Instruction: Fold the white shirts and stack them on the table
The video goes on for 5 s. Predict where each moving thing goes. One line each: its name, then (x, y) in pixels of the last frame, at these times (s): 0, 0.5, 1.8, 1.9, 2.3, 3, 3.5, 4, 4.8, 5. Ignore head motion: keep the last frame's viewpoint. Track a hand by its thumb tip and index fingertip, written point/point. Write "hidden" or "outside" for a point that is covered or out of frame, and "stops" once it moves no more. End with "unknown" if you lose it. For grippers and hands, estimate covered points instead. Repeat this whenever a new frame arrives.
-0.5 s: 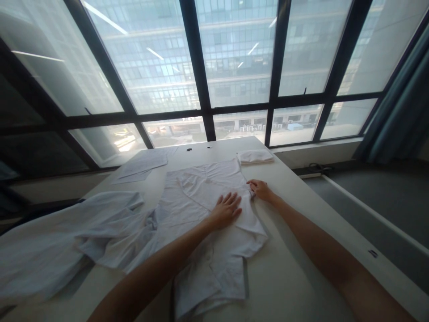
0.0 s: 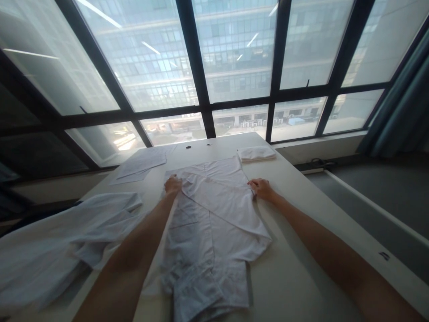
left hand: (182, 179)/(177, 176) (176, 177)/(171, 174) (269, 253)/(272, 245) (263, 230)/(267, 229) (263, 247)/(272, 230) (265, 264)/(281, 249) (256, 224)/(264, 222) (259, 234)/(257, 233) (261, 257)/(275, 244) (262, 258)/(278, 248)
right hand: (250, 182)/(247, 186) (252, 177)/(248, 184) (249, 189)/(243, 185) (249, 189)/(243, 185) (252, 185)/(246, 182) (238, 199)/(234, 189) (260, 178)/(257, 175) (245, 190)/(242, 184) stops

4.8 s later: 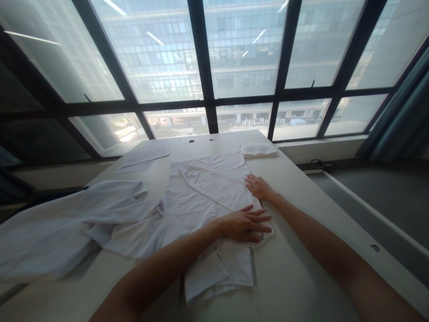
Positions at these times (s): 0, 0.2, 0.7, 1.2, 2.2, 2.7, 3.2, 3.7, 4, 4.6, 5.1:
left hand: (260, 244)/(274, 233) (262, 244)/(276, 236) (249, 208)/(251, 197) (244, 202)/(247, 197) (217, 186)/(215, 180) (226, 191)/(228, 183) stops
right hand: (247, 185)/(244, 180) (247, 185)/(244, 180) (258, 181)/(253, 176) (249, 183)/(245, 176) (256, 175)/(251, 169) (229, 205)/(229, 192) (233, 200)/(226, 191) (239, 225)/(231, 212) (239, 237)/(228, 227) (237, 243)/(226, 228) (237, 243)/(225, 229)

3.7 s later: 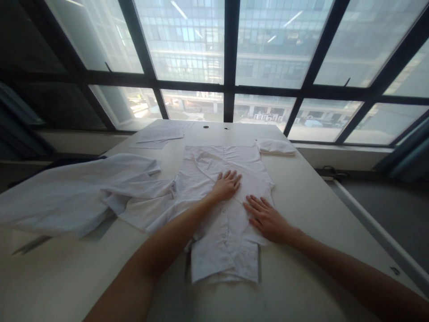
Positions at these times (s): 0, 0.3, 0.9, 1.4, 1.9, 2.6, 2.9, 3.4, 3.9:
right hand: (249, 219)/(242, 205) (250, 232)/(239, 219) (247, 236)/(236, 220) (246, 236)/(235, 220) (245, 236)/(235, 222) (244, 229)/(235, 215) (208, 219)/(201, 214) (193, 189)/(194, 190) (225, 122)/(223, 119)

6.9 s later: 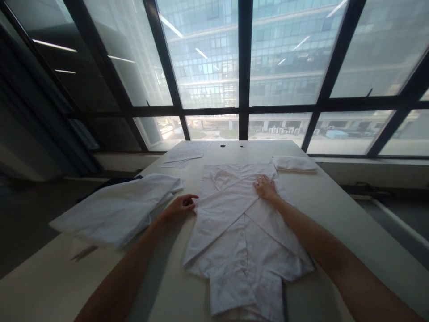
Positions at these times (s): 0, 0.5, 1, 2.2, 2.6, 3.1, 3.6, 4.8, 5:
white long-sleeved shirt: (243, 224) (244, 222) (245, 221) (244, 223) (242, 226) (237, 214) (238, 214) (239, 214) (240, 217)
left hand: (196, 205)/(199, 199) (199, 203)/(200, 197) (206, 209)/(213, 203) (212, 217)/(215, 204) (214, 220)/(216, 208) (210, 207)/(211, 199) (210, 173)/(212, 174) (207, 233)/(212, 219) (206, 250)/(216, 232)
right hand: (255, 183)/(257, 177) (260, 179)/(264, 173) (258, 182)/(261, 177) (261, 184)/(262, 178) (265, 216)/(264, 204) (261, 203)/(260, 194) (265, 200)/(263, 193) (258, 212)/(251, 205) (265, 231)/(254, 224)

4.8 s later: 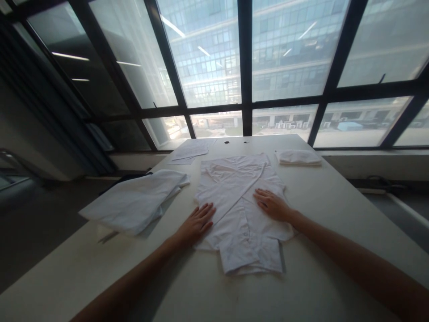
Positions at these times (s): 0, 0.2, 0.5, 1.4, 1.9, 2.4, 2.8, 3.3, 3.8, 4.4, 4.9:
white long-sleeved shirt: (241, 206) (242, 208) (243, 208) (241, 197) (240, 198) (241, 196) (242, 195) (243, 194) (247, 208) (264, 207) (262, 206)
left hand: (212, 223)/(216, 210) (210, 237)/(220, 221) (224, 255)/(235, 245) (222, 231)/(224, 225) (250, 244)/(254, 219) (240, 245)/(240, 220) (236, 246)/(236, 223) (235, 237)/(229, 232) (247, 230)/(249, 222) (214, 189)/(217, 184) (206, 201)/(207, 194)
right hand: (259, 203)/(253, 197) (266, 220)/(255, 214) (285, 253)/(267, 241) (271, 226)/(269, 225) (243, 234)/(240, 216) (250, 243)/(249, 220) (249, 240)/(248, 219) (243, 245)/(249, 238) (273, 239)/(279, 241) (320, 229)/(318, 227) (311, 228)/(306, 212)

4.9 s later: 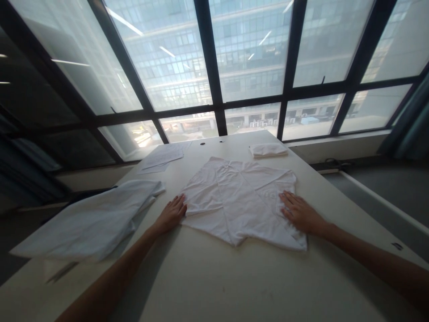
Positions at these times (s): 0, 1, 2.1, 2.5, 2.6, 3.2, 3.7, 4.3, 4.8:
white long-sleeved shirt: (241, 199) (230, 201) (228, 197) (226, 188) (226, 187) stops
left hand: (185, 206)/(186, 198) (162, 265)/(174, 251) (158, 237)/(164, 231) (169, 198)/(168, 204) (174, 195)/(172, 203) (178, 197)/(176, 201) (220, 204)/(223, 192) (226, 209)/(229, 196) (227, 209)/(229, 197)
right hand: (284, 209)/(278, 197) (288, 202)/(277, 197) (279, 212)/(276, 215) (271, 192)/(272, 197) (269, 190)/(270, 194) (265, 187)/(267, 190) (244, 200)/(239, 189) (268, 194)/(262, 185) (267, 193)/(262, 181)

